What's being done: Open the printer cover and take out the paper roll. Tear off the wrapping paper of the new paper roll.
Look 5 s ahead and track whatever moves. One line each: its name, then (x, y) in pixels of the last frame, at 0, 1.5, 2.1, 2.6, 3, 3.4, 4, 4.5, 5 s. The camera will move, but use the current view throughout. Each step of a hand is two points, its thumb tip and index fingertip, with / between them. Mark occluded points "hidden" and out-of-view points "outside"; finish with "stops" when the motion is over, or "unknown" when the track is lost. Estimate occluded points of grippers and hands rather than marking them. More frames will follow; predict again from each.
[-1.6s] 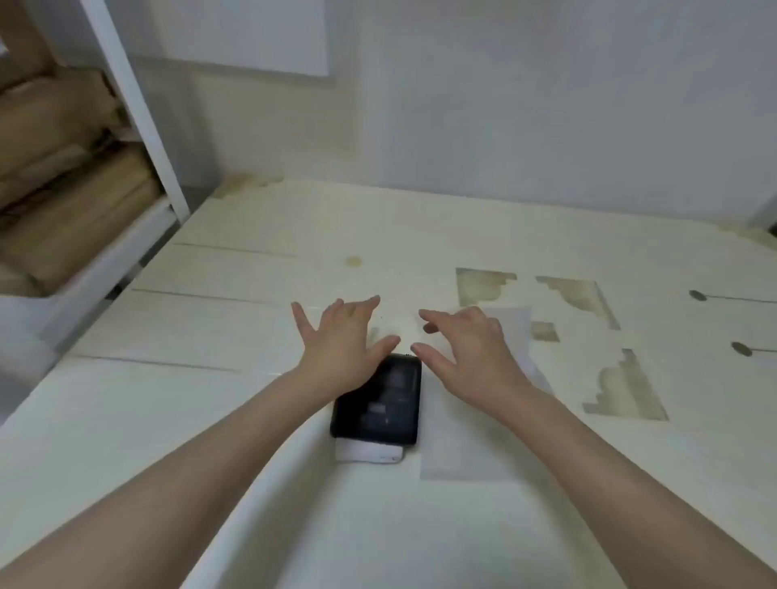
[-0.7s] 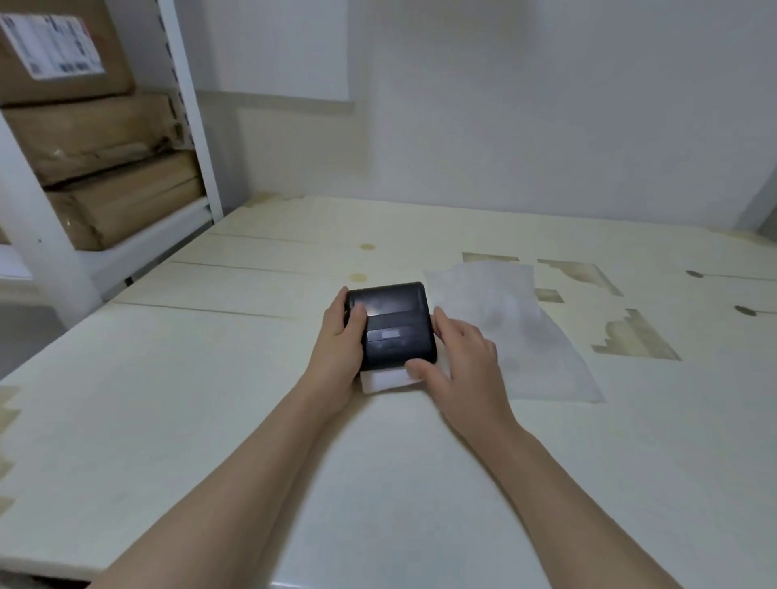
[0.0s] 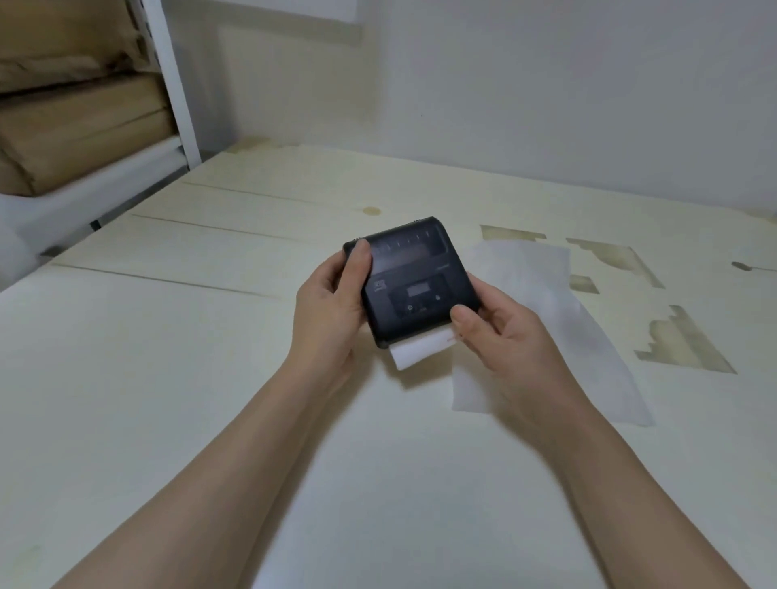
black portable printer: (413, 282) (404, 316) (397, 313) (399, 286) stops
leftover strip of white printer paper: (422, 349) (403, 374) (389, 338) (389, 338) (389, 338) (408, 341) (729, 408) outside outside
translucent white wrapping bag: (546, 325) (546, 325) (546, 325) (546, 325) (546, 325) (546, 325) (546, 325) (562, 323) (574, 324)
left hand: (365, 243)/(382, 257) (384, 365)/(362, 252) (361, 228)/(345, 255) (344, 255)/(366, 234) (326, 276)/(351, 234) (332, 288)/(334, 240) (603, 397)/(603, 359) (556, 370)/(558, 382) (648, 377)/(625, 373)
right hand: (455, 313)/(444, 269) (432, 342)/(440, 317) (471, 307)/(459, 264) (444, 258)/(444, 215) (407, 306)/(449, 244) (439, 351)/(408, 333) (660, 388)/(656, 382) (653, 402)/(626, 389) (671, 380)/(663, 380)

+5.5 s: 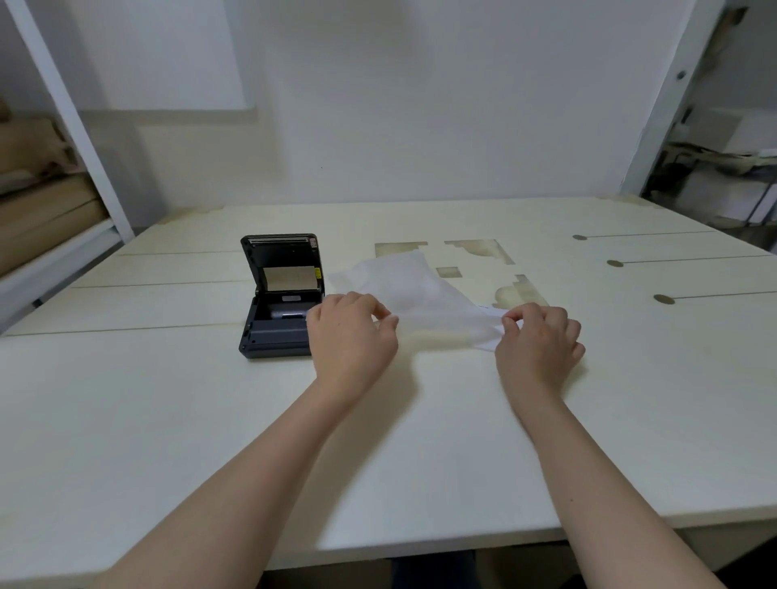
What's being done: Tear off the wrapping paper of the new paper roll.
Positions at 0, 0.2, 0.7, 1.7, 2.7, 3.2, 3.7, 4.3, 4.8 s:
translucent white wrapping bag: (407, 300) (406, 301) (411, 316) (415, 293) (425, 298) (427, 292) (426, 291) (420, 309) (423, 306)
new white paper roll: hidden hidden hidden hidden hidden (424, 322) (422, 320) (428, 279) (420, 281)
left hand: (387, 308)/(384, 313) (361, 308)/(364, 310) (392, 279)/(365, 261) (398, 222)/(406, 229) (411, 278)/(419, 301) (435, 336)/(415, 310) (431, 344)/(411, 303) (429, 334)/(421, 307) (390, 256)/(398, 254)
right hand: (514, 323)/(510, 322) (515, 323)/(511, 321) (446, 277)/(463, 271) (443, 257)/(467, 224) (416, 314)/(422, 301) (443, 297)/(434, 295) (425, 330)/(418, 305) (435, 286)/(431, 263) (423, 293)/(417, 265)

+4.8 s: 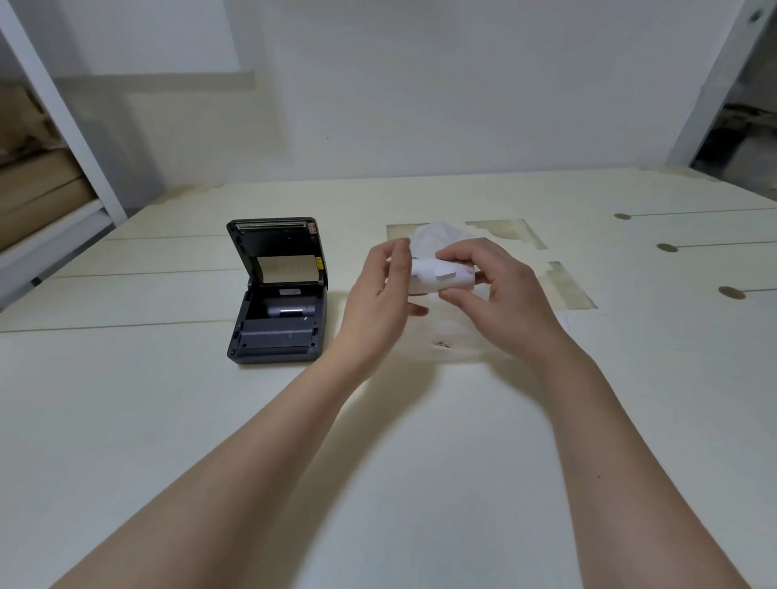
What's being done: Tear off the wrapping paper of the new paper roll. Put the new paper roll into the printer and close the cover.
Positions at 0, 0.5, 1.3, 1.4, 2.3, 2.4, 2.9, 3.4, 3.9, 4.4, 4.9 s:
new white paper roll: (439, 276) (432, 278) (417, 277) (413, 274) (284, 278) (271, 284) (278, 301) (275, 306) (279, 303) (280, 306) (280, 317)
small white sealing sticker: (444, 274) (434, 272) (472, 279) (470, 283) (450, 318) stops
left hand: (403, 246)/(413, 242) (413, 269)/(420, 264) (399, 271)/(405, 258) (395, 267)/(399, 254) (264, 279)/(265, 248) (257, 292)/(252, 258) (266, 301)/(270, 280) (281, 350)/(278, 290) (293, 363)/(270, 274) (294, 364)/(277, 287) (285, 353)/(275, 289)
right hand: (443, 290)/(437, 256) (442, 284)/(439, 274) (481, 271)/(476, 278) (463, 319)/(460, 331) (296, 285)/(291, 258) (282, 292)/(276, 272) (287, 304)/(287, 288) (303, 295)/(295, 300) (300, 291)/(294, 296) (303, 301)/(293, 303) (304, 321)/(302, 327)

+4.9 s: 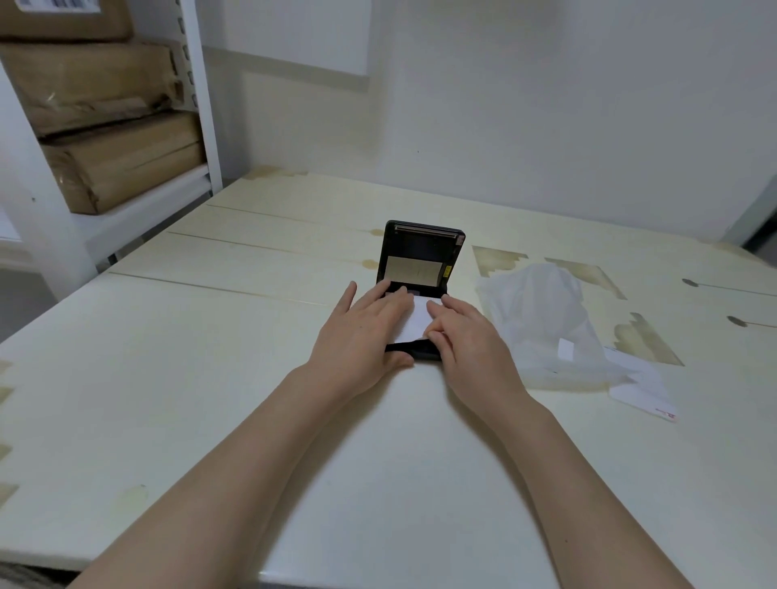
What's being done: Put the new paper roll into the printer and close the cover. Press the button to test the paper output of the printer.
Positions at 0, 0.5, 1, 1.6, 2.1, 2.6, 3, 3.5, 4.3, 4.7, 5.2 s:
black portable printer: (415, 291) (415, 291) (415, 291) (415, 291) (415, 291) (417, 292) (412, 307) (411, 313) (421, 321) (401, 293) (411, 294)
new white paper roll: (414, 317) (415, 329) (417, 328) (417, 334) (413, 342) (414, 337) (414, 364) (413, 372) (405, 381) (357, 325) (372, 255)
left hand: (415, 351)/(410, 290) (427, 375)/(407, 311) (413, 318)/(403, 309) (416, 335)/(409, 312) (414, 347)/(410, 298) (414, 348)/(374, 251) (415, 351)/(356, 238) (414, 352)/(413, 287) (397, 330)/(394, 302) (375, 275)/(365, 286) (390, 293)/(375, 281)
right hand: (441, 325)/(430, 330) (435, 351)/(432, 361) (447, 320)/(441, 310) (448, 315)/(441, 298) (440, 326)/(430, 303) (445, 240)/(444, 216) (432, 331)/(421, 303) (433, 336)/(417, 320) (429, 277)/(442, 278) (432, 272)/(419, 274) (449, 264)/(428, 273)

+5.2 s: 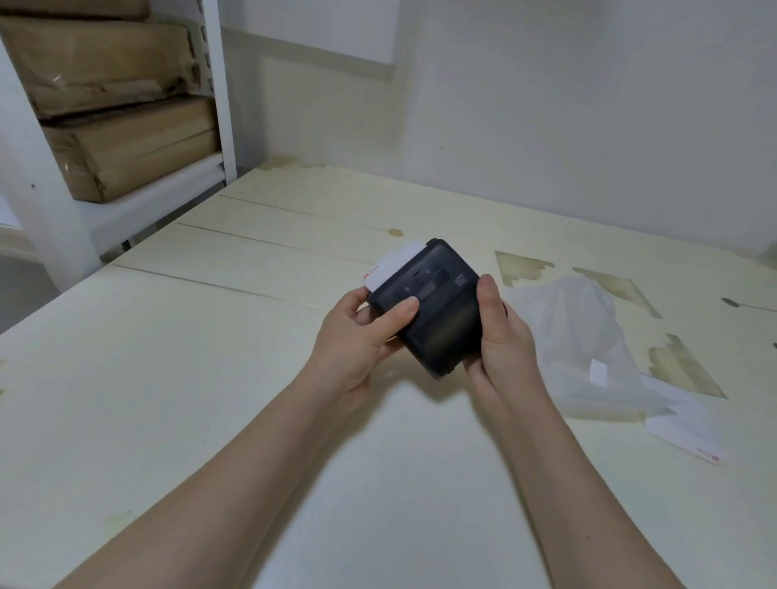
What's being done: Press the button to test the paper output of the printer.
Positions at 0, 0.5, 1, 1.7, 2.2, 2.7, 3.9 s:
black portable printer: (433, 307) (423, 319) (403, 294) (438, 312) (416, 301) stops
new white paper roll: (392, 262) (398, 256) (346, 285) (434, 369) (411, 357) stops
left hand: (410, 307)/(394, 290) (393, 289)/(386, 276) (393, 287)/(344, 280) (419, 337)/(403, 279) (398, 328)/(377, 269) (405, 327)/(382, 265) (402, 325)/(382, 261)
right hand: (478, 277)/(453, 285) (483, 290)/(469, 324) (414, 310)/(444, 300) (476, 290)/(450, 294) (448, 306)/(435, 283) (447, 313)/(443, 283) (443, 322)/(446, 283)

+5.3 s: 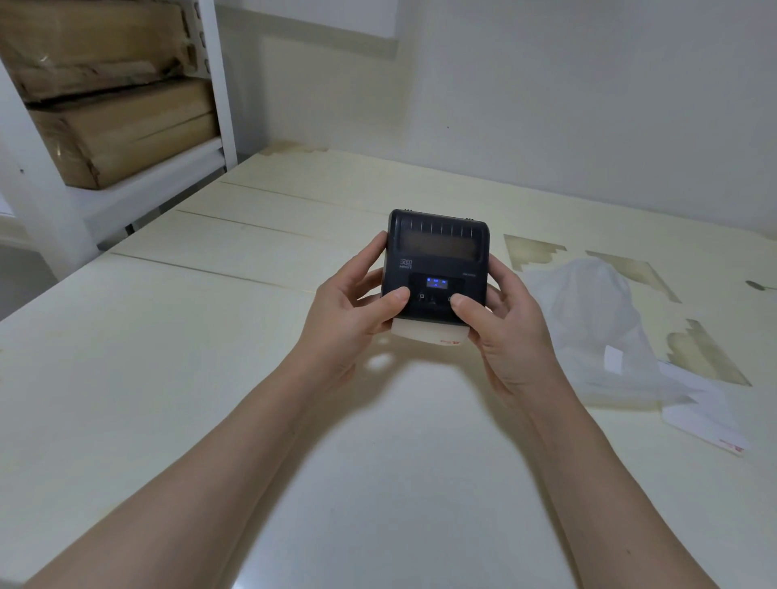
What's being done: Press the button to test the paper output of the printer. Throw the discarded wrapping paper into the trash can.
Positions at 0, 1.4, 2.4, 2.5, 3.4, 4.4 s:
black portable printer: (436, 267) (401, 275) (408, 284) stops
leftover strip of white printer paper: (703, 410) (703, 410) (703, 410) (703, 410) outside outside
translucent white wrapping bag: (594, 333) (594, 333) (594, 333) (594, 333) (648, 366) outside
new white paper roll: (430, 332) (409, 339) (377, 337) stops
small white sealing sticker: (613, 359) (613, 359) hidden hidden (686, 401) hidden
left hand: (407, 298)/(391, 237) (378, 293)/(363, 249) (443, 291)/(420, 236) (488, 303)/(468, 246) (584, 383)/(586, 338) outside
right hand: (454, 301)/(472, 252) (469, 280)/(482, 269) (570, 293)/(560, 275) (662, 321)/(662, 303) outside outside

